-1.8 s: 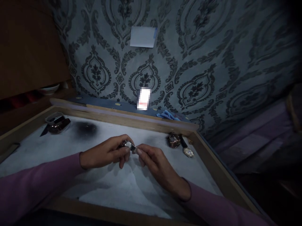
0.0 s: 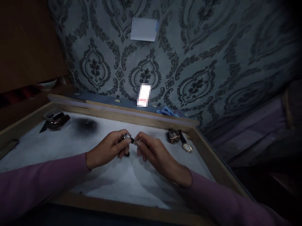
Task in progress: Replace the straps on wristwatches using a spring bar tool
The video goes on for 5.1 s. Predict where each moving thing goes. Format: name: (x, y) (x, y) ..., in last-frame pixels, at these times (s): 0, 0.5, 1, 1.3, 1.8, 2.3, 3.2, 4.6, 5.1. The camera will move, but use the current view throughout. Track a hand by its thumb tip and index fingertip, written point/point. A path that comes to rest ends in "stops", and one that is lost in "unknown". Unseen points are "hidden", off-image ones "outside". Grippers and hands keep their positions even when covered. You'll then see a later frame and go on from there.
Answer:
left hand: (135, 139)/(131, 146) (136, 139)/(131, 145) (137, 138)/(132, 145) (136, 139)/(132, 146) (135, 141)/(132, 147) (136, 138)/(132, 145) (136, 142)/(132, 148) (135, 141)/(132, 145) (130, 138)/(127, 138)
right hand: (136, 141)/(137, 150) (138, 141)/(137, 148) (138, 140)/(137, 148) (138, 141)/(137, 149) (138, 143)/(137, 152) (138, 142)/(134, 148) (139, 146)/(136, 153) (139, 145)/(139, 153) (136, 141)/(132, 146)

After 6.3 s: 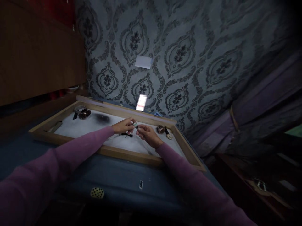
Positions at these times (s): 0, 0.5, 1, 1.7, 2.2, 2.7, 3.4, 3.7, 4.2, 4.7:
silver wristwatch with one strap half: (135, 125) (140, 125) (139, 126) (141, 124) stops
black strap half with buckle: (127, 134) (127, 134) (128, 137) (132, 130) (135, 127) (136, 128) (134, 129) (135, 127) (135, 123) (130, 120)
left hand: (137, 127)/(135, 126) (128, 134)/(128, 134) (128, 138)/(129, 136) (135, 134)/(132, 132) (138, 131)/(136, 128) (141, 132)/(137, 131) (138, 133)/(137, 131) (137, 130)/(136, 133) (138, 122)/(134, 129) (132, 116)/(130, 124)
right hand: (136, 128)/(136, 128) (139, 127)/(141, 128) (139, 128)/(141, 128) (141, 127)/(142, 127) (142, 126)/(143, 126) (140, 128)/(140, 127) (141, 129)/(141, 127) (140, 128)/(139, 128) (141, 121)/(137, 127) (142, 123)/(138, 129)

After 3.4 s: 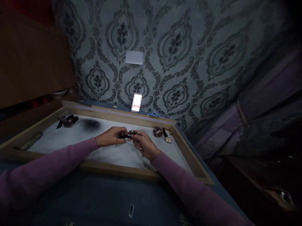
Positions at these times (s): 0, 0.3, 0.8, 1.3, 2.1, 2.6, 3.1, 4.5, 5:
silver wristwatch with one strap half: (132, 133) (131, 133) (131, 131) (133, 131) (132, 149) (131, 141) (135, 134) (131, 132) (132, 133)
black strap half with buckle: (124, 136) (124, 133) (126, 127) (121, 124) (130, 128) (132, 124) (130, 124) (125, 121) (127, 125)
left hand: (127, 141)/(126, 139) (127, 137)/(127, 140) (127, 128)/(124, 135) (122, 120)/(119, 130) (132, 127)/(123, 134) (134, 123)/(129, 129) (131, 126)/(126, 130) (129, 122)/(126, 127) (130, 126)/(128, 131)
right hand: (131, 136)/(131, 133) (129, 135)/(129, 134) (132, 126)/(128, 133) (133, 128)/(129, 135) (129, 145)/(131, 147) (133, 139)/(130, 139) (136, 133)/(135, 134) (131, 130)/(131, 134) unknown

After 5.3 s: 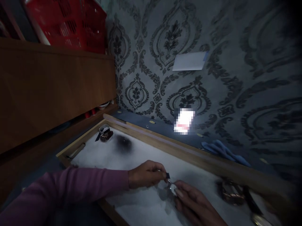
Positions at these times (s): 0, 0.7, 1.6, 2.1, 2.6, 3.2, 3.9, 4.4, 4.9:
silver wristwatch with one strap half: (173, 189) (182, 197) (180, 192) (177, 190) (177, 190) (176, 191) stops
black strap half with buckle: (167, 176) (167, 178) (171, 175) (169, 177) (170, 182) (170, 184) (168, 187) (167, 189) (162, 182)
left hand: (170, 175)/(166, 179) (170, 183)/(163, 189) (178, 178)/(171, 179) (174, 178)/(169, 180) (177, 183)/(168, 186) (175, 185)/(169, 189) (172, 188)/(163, 190) (172, 190)/(162, 191) (171, 190)/(166, 189)
right hand: (174, 186)/(172, 188) (190, 202)/(178, 194) (183, 193)/(177, 191) (181, 190)/(176, 187) (179, 189)/(175, 188) (178, 191)/(174, 190) (177, 194)/(172, 189) (175, 196)/(171, 193) (177, 195)/(172, 193)

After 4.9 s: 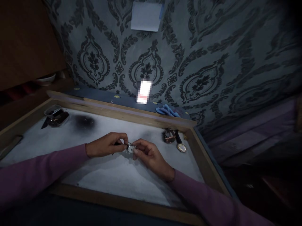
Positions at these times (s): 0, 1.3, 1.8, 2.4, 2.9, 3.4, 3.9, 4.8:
silver wristwatch with one strap half: (131, 149) (131, 147) (135, 152) (138, 156) (136, 151) (136, 150) stops
black strap half with buckle: (122, 144) (125, 146) (130, 151) (130, 151) (127, 145) (131, 147) (133, 141) (132, 147)
left hand: (129, 148)/(125, 149) (130, 145)/(124, 147) (129, 152)/(127, 156) (128, 153)/(130, 155) (130, 149)/(130, 150) stops
right hand: (132, 150)/(131, 149) (135, 150)/(137, 154) (137, 148)/(134, 158) (135, 151)/(135, 154) (133, 151)/(135, 153) (133, 150)/(133, 154) (133, 150)/(133, 153) (133, 148)/(132, 152)

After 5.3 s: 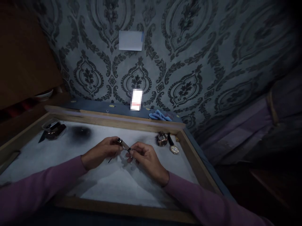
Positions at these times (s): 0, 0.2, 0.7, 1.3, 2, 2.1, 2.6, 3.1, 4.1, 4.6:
silver wristwatch with one strap half: (131, 153) (131, 153) (129, 153) (133, 150) (132, 153) (133, 154) (132, 155) (131, 157) stops
black strap half with buckle: (124, 144) (123, 145) (121, 144) (125, 143) (123, 144) (123, 145) (122, 147) (122, 148) stops
left hand: (125, 149)/(124, 147) (128, 154)/(127, 154) (127, 152)/(124, 155) (126, 149)/(127, 142) (126, 151)/(126, 145) (126, 152)/(126, 147) (128, 155)/(127, 150) (129, 156)/(127, 151) (129, 157)/(127, 153) (130, 157)/(128, 154)

